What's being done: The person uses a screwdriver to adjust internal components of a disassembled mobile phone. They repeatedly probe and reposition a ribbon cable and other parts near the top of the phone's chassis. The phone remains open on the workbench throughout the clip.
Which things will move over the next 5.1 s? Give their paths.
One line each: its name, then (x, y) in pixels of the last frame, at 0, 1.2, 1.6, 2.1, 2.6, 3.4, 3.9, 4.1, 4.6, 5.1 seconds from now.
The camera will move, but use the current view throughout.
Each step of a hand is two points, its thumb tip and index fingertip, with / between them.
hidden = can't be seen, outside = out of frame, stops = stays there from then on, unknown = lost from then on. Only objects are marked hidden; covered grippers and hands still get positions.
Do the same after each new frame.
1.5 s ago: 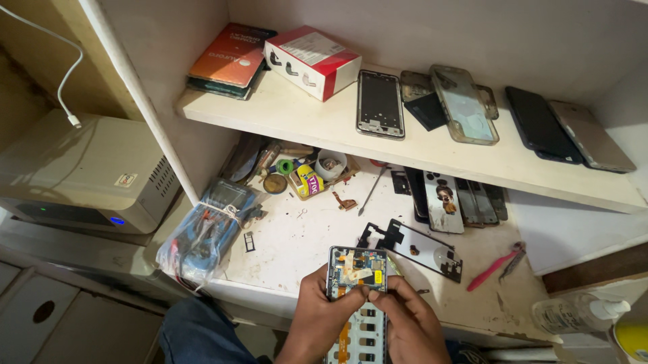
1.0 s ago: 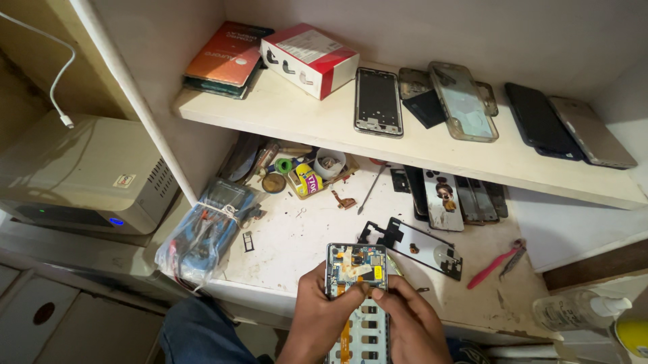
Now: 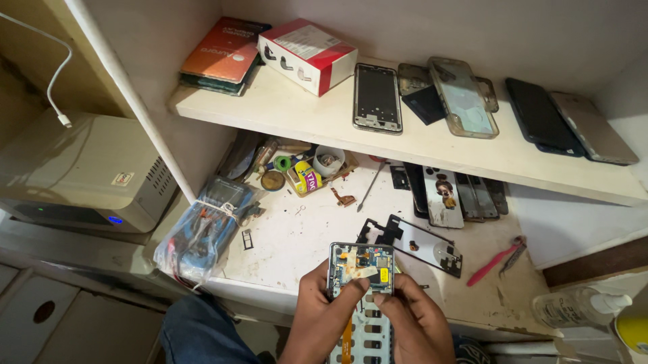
right hand: (381, 295)/(374, 277) (373, 287)/(366, 279) (373, 288)/(367, 280) (384, 291)/(374, 279) (386, 291)/(378, 281) (387, 290)/(376, 281) (387, 292)/(377, 281) (387, 291)/(376, 280) (388, 288)/(379, 279) (393, 285)/(383, 277)

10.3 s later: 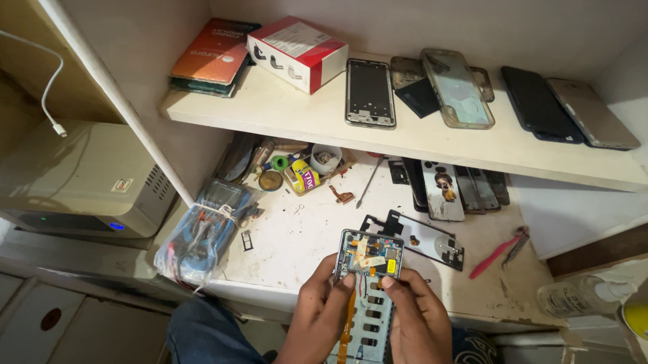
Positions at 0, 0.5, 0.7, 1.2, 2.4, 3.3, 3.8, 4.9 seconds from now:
left hand: (352, 277)/(360, 260) (354, 273)/(361, 262) (354, 273)/(361, 265) (362, 276)/(363, 266) (369, 282)/(352, 260) stops
right hand: (391, 280)/(383, 271) (390, 282)/(382, 271) (389, 282)/(381, 273) (389, 283)/(383, 272) (387, 285)/(380, 271) (378, 280)/(371, 271) stops

